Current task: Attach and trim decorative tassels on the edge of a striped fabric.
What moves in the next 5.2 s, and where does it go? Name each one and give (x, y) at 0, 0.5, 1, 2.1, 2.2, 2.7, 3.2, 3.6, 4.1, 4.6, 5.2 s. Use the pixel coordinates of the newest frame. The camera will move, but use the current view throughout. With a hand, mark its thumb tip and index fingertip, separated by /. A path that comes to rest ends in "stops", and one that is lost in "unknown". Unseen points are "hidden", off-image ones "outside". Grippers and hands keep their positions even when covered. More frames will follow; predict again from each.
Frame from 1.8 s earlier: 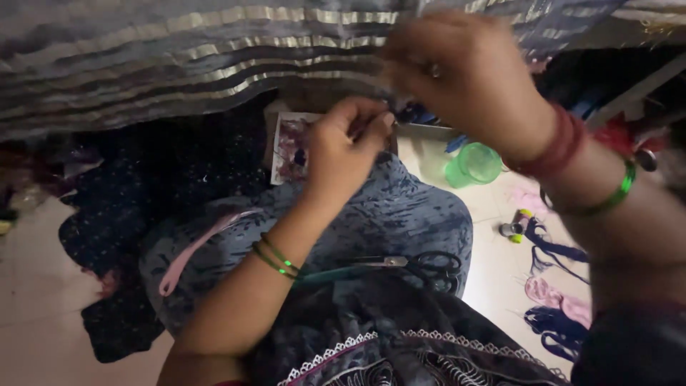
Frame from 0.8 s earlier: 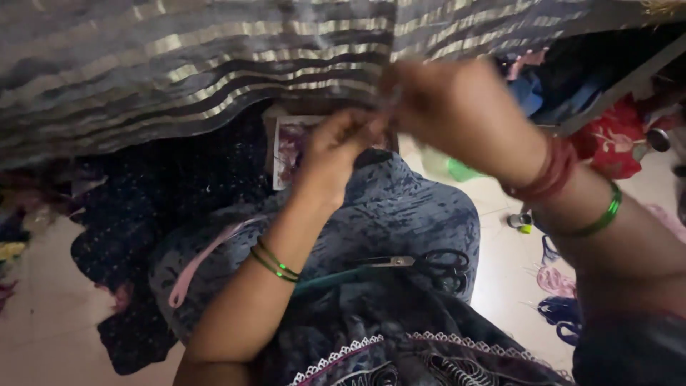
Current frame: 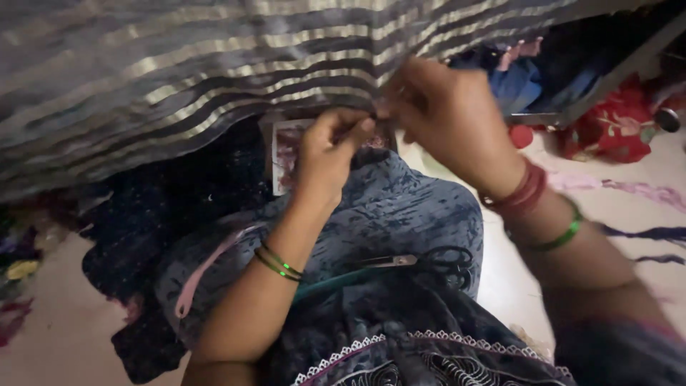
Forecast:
navy thread bundle with needle: (377, 137) (377, 147) (366, 156) (358, 161) (361, 160) (357, 136) (360, 157) (360, 157) (358, 151) (359, 158) (361, 166)
short gold thread: hidden (376, 123) hidden hidden hidden (359, 119) (362, 123) (359, 117) hidden hidden (379, 127)
left hand: (370, 125)/(367, 122) (355, 120)/(353, 120) (361, 131)/(353, 130) (362, 139)/(361, 139) (361, 139)/(356, 141) (365, 153)/(356, 148) (339, 133)/(341, 128) (343, 120)/(339, 123) (353, 121)/(351, 121) (349, 129)/(346, 120) (354, 128)/(345, 130)
right hand: (380, 108)/(382, 97) (381, 114)/(381, 119) (371, 120)/(377, 118) (376, 138)/(372, 118) (374, 134)/(374, 120) (373, 137)/(375, 134) (385, 120)/(382, 113) (396, 125)/(380, 117) (372, 111)/(372, 87) (369, 131)/(356, 112) (395, 128)/(400, 124)

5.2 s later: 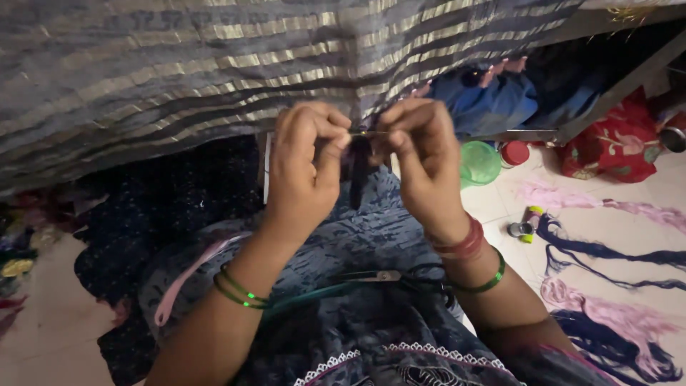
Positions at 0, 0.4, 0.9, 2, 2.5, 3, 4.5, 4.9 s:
gray fabric with gold stripes: (289, 64) (280, 69) (271, 72) (251, 74) (255, 81) (220, 99) stops
black-handled scissors: (397, 277) (397, 277) (382, 279) (432, 191) (411, 149) (411, 152) (388, 282) (388, 282)
pink thread bundle with needle: (189, 271) (189, 271) (189, 271) (189, 271) (189, 271) (189, 271) (189, 271) (101, 287)
navy thread bundle with needle: (359, 172) (359, 172) hidden (304, 152) (313, 160) (309, 168) hidden hidden
short gold thread: (368, 133) (361, 137) (324, 117) (315, 117) (315, 117) hidden hidden hidden
left hand: (345, 133)/(336, 135) (345, 149)/(340, 149) (328, 131)/(323, 133) (310, 111)/(313, 101) (323, 132)/(326, 129) (319, 143)/(323, 139) (138, 327)/(127, 322) (163, 296)/(166, 286)
right hand: (387, 134)/(392, 130) (381, 146)/(390, 145) (414, 292)/(395, 270) (464, 238)/(473, 230) (451, 202)/(466, 158) (455, 196)/(456, 175) (511, 150)/(506, 143) (349, 231)/(336, 215)

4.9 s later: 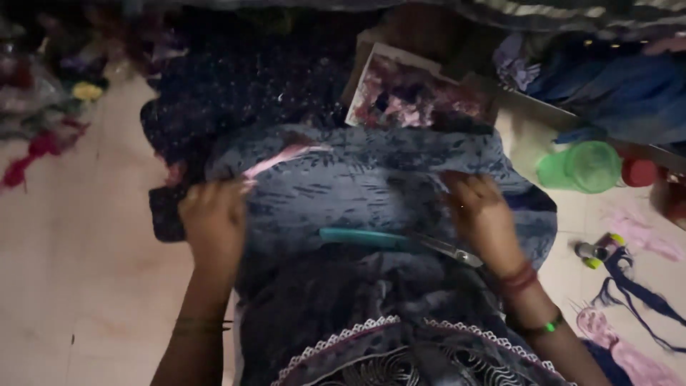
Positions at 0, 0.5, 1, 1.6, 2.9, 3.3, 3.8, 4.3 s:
gray fabric with gold stripes: (375, 4) (375, 4) outside outside outside outside outside outside
pink thread bundle with needle: (270, 162) (498, 209) (488, 113) (496, 129) (482, 107) (544, 37) (546, 16) (451, 178)
left hand: (246, 191)/(251, 183) (461, 191)/(466, 194) (485, 85)/(486, 85) (489, 101)/(493, 98) (475, 77)/(477, 101) (482, 55)/(501, 70) (477, 58)/(488, 70) (474, 107)/(483, 105)
right hand: (447, 194)/(442, 173) (483, 166)/(475, 157) (511, 103)/(505, 97) (511, 111)/(504, 110) (595, 47)/(606, 40) outside outside (494, 244)/(458, 237)

